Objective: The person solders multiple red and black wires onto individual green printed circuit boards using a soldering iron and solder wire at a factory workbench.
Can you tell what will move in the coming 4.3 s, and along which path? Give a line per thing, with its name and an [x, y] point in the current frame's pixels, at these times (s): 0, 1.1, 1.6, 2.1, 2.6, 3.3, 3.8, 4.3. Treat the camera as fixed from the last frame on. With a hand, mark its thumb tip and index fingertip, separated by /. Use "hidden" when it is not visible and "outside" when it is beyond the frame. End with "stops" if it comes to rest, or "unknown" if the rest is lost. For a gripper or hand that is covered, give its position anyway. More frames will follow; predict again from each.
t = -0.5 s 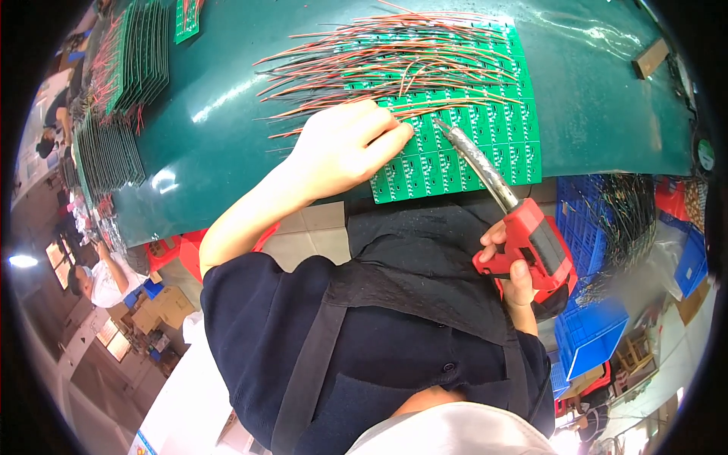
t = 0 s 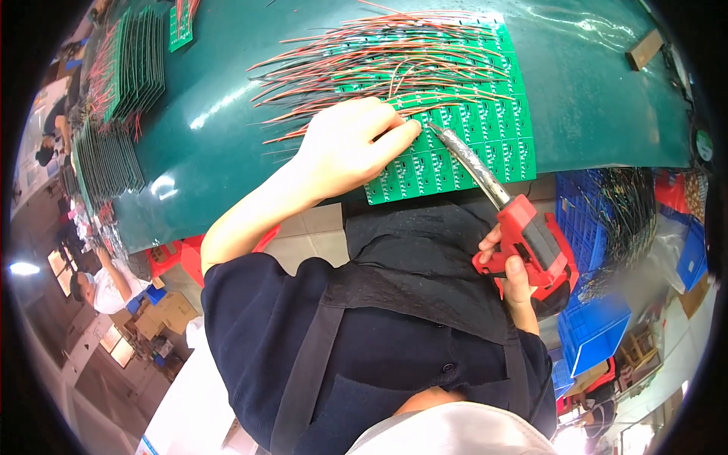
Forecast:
red soldering gun: [520, 230] [530, 231] [534, 230] [524, 230] [555, 224] [585, 204] [591, 200] [599, 212]
left hand: [393, 136]/[411, 128] [419, 131]/[429, 123] [418, 129]/[431, 120] [412, 131]/[426, 122] [413, 136]/[418, 126] [331, 7]/outside outside outside
right hand: [514, 259]/[494, 228] [519, 264]/[508, 219] [520, 263]/[515, 210] [517, 259]/[507, 223] [550, 262]/[525, 226] [582, 242]/[562, 201] [587, 240]/[565, 197] [597, 250]/[582, 197]

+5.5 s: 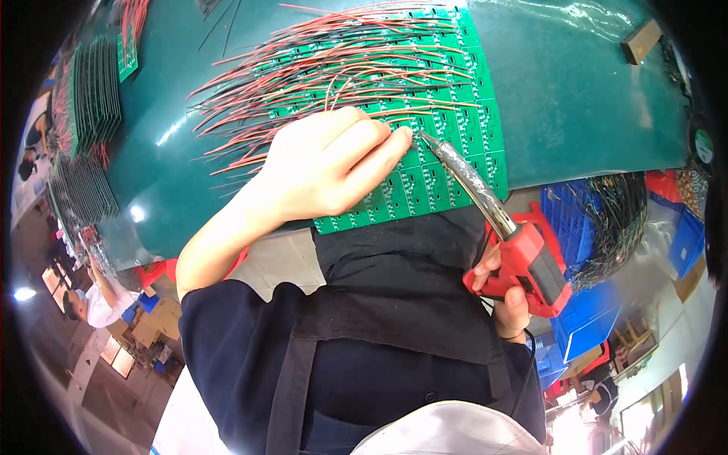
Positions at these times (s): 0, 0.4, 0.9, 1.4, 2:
red soldering gun: [522, 250] [528, 251] [520, 250] [541, 252] [528, 249]
left hand: [374, 155]/[401, 134] [370, 158]/[401, 132] [377, 149]/[400, 132] [367, 154]/[401, 128] [389, 146]/[419, 127]
right hand: [514, 299]/[495, 249] [518, 301]/[493, 253] [512, 289]/[492, 255] [535, 296]/[508, 250] [522, 288]/[499, 252]

